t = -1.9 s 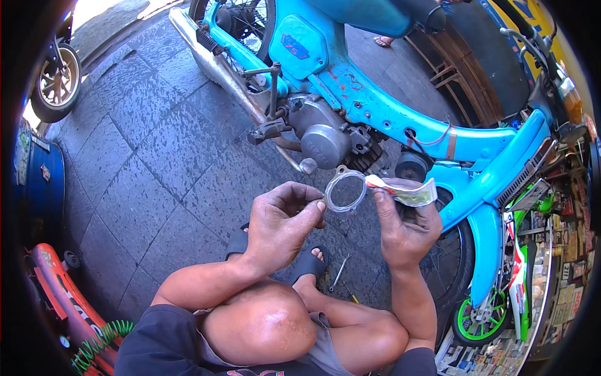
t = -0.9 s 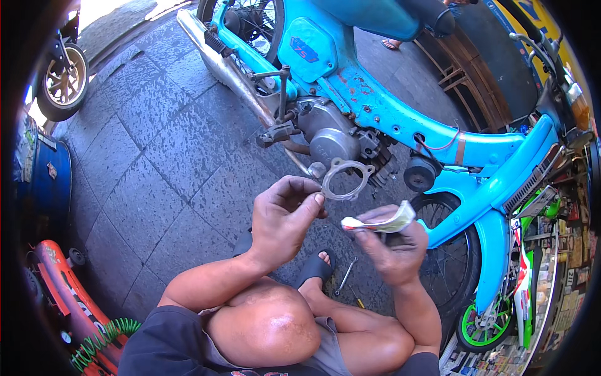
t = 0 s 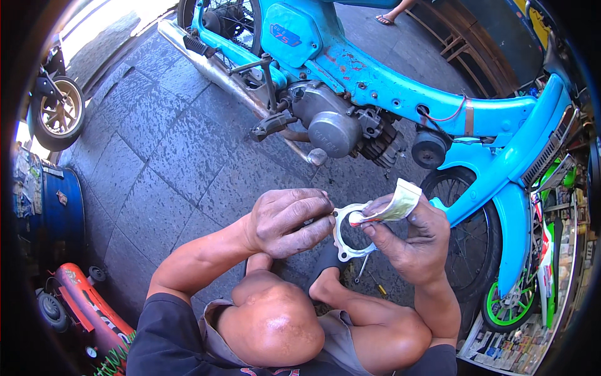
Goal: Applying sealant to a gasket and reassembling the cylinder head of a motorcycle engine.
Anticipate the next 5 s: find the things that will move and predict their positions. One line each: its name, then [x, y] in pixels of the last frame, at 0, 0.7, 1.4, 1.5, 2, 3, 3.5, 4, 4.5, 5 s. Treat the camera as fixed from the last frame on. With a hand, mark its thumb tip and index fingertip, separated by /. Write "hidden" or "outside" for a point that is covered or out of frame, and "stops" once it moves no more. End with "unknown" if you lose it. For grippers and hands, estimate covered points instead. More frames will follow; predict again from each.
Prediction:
metal ring gasket: [355, 231] [355, 228] [349, 218] [350, 216] [349, 214] [352, 222] [314, 215] [337, 203] [335, 200] [332, 198]
sealant tube: [389, 207] [394, 186] [381, 216] [390, 210] [386, 212] [396, 173] [305, 236] stops
left hand: [325, 226]/[333, 217] [321, 227]/[328, 217] [319, 216]/[326, 206] [320, 216]/[325, 206] [321, 214]/[327, 204] [321, 217]/[327, 209] [290, 210]/[295, 207] [317, 200]/[323, 194] [316, 198]/[321, 191] [311, 197]/[317, 190]
right hand: [370, 225]/[374, 209] [376, 205]/[381, 192] [369, 237]/[370, 218] [377, 235]/[375, 218] [374, 232]/[375, 220] [383, 184]/[382, 176] [338, 213]/[338, 215] [396, 149]/[390, 146] [393, 149]/[392, 146] [398, 154]/[395, 152]

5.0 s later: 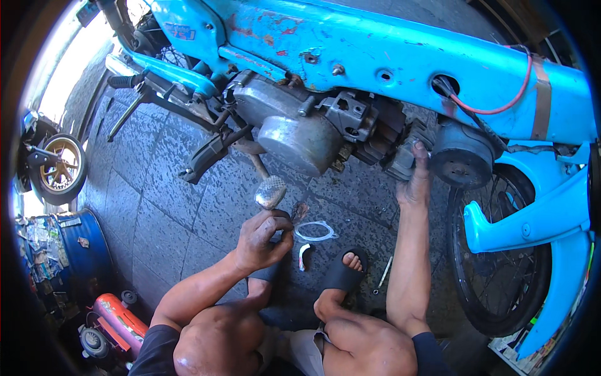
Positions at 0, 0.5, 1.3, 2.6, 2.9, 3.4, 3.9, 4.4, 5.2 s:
metal ring gasket: [315, 231] [306, 231] [322, 232] [355, 200] [360, 199] [373, 208] [375, 201] [423, 146] [414, 145]
finned metal cylinder head: [409, 151] [416, 152] [420, 160] [343, 238] [355, 231] stops
left hand: [287, 231]/[289, 226] [281, 232]/[280, 225] [296, 234]/[295, 228] [338, 215]/[335, 215] [347, 212]/[343, 212] [355, 217]/[350, 215] [355, 220]/[351, 213] [328, 231]/[325, 225] [326, 229]/[323, 225]
right hand: [418, 144]/[415, 137] [432, 151]/[424, 141] [443, 150]/[437, 141] [360, 222]/[355, 230] [382, 233]/[406, 202] [378, 235]/[398, 192] [376, 227]/[396, 190] [415, 172]/[413, 148] [402, 167]/[411, 143]

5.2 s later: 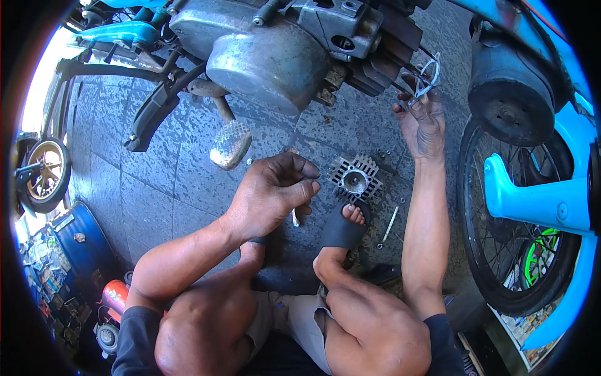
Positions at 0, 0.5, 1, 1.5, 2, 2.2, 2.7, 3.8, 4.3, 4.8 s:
metal ring gasket: [427, 77] [426, 79] [425, 78] [426, 75] hidden hidden hidden hidden [413, 72] hidden
left hand: [316, 185]/[313, 179] [314, 185]/[311, 179] [316, 185]/[313, 180] [318, 182]/[314, 176] [407, 100]/[439, 83] [420, 69]/[421, 55] [417, 72]/[427, 47] [439, 80]/[459, 51] [440, 74]/[455, 55] [431, 68]/[443, 52]
right hand: [413, 103]/[423, 75] [406, 102]/[423, 70] [404, 102]/[423, 68] [403, 101]/[422, 68] [396, 97]/[415, 70] [391, 95]/[416, 65] [397, 95]/[426, 71] [400, 92]/[440, 58] [398, 94]/[438, 58] [400, 95]/[436, 54]

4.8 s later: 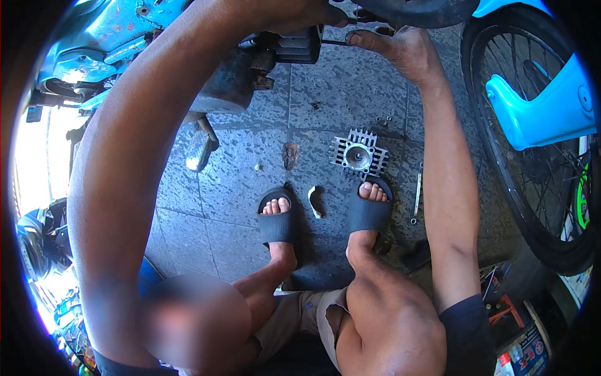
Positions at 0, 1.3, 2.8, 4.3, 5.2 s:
finned metal cylinder head: [358, 156] [358, 156] [358, 156] [406, 85] [397, 33]
left hand: [349, 9]/outside [334, 19]/outside [350, 20]/outside [331, 111]/[327, 103] [127, 185]/[151, 160]
right hand: [345, 51]/outside [356, 60]/[367, 20] [359, 54]/[369, 29] [457, 77]/[409, 60] [463, 32]/[423, 19]

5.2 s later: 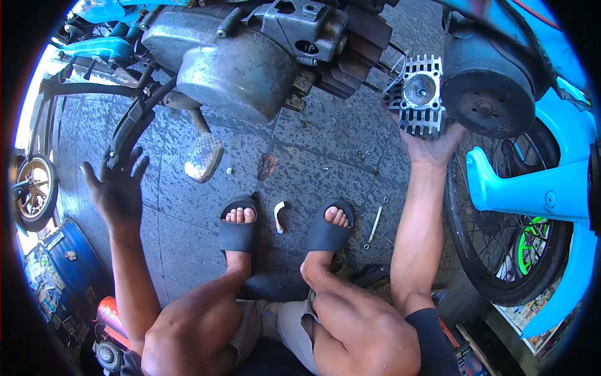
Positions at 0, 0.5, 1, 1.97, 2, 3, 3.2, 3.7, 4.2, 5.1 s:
finned metal cylinder head: [419, 93] [414, 91] [411, 90] [409, 86] [410, 86] [408, 87] [414, 90] [409, 83] [401, 79] [393, 70]
left hand: [89, 163]/[120, 138] [101, 135]/[119, 120] [102, 108]/[132, 115] [109, 104]/[135, 121] [110, 104]/[136, 121] [262, 260]/[222, 192] [427, 146]/[373, 138] [420, 95]/[391, 104] [412, 94]/[383, 101] [375, 91]/[364, 102]
right hand: [469, 109]/[437, 82] [464, 101]/[434, 80] [462, 96]/[431, 77] [456, 77]/[429, 68] [456, 77]/[429, 68] [445, 80]/[423, 66] [450, 91]/[425, 76] [449, 83]/[431, 58] [455, 88]/[428, 54] [433, 66]/[404, 40]

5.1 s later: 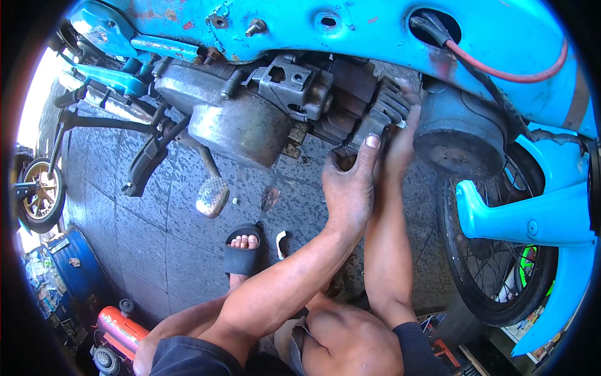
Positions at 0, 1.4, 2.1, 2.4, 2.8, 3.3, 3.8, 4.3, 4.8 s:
sealant tube: [280, 244] [280, 244] [303, 233] [310, 261] [344, 303] [352, 310] [352, 268] [404, 299] [404, 299]
finned metal cylinder head: [381, 117] [379, 132] stops
small white tube cap: [236, 201] [236, 201] [252, 212] [290, 241] [318, 276] [320, 277] hidden hidden hidden
left hand: [366, 136]/[358, 142] [222, 215]/[217, 210] [248, 211]/[254, 210] [281, 242]/[290, 234] [315, 287]/[322, 280] [332, 289]/[305, 289] [328, 289]/[329, 264] [306, 282]/[302, 259] [241, 235]/[238, 230]
right hand: [422, 105]/[396, 79] [371, 227]/[375, 221] [297, 243]/[300, 238] [312, 267]/[315, 258] [346, 301]/[349, 289] [347, 308]/[351, 293] [349, 269]/[348, 260] [386, 275]/[389, 272] [359, 186]/[362, 182]

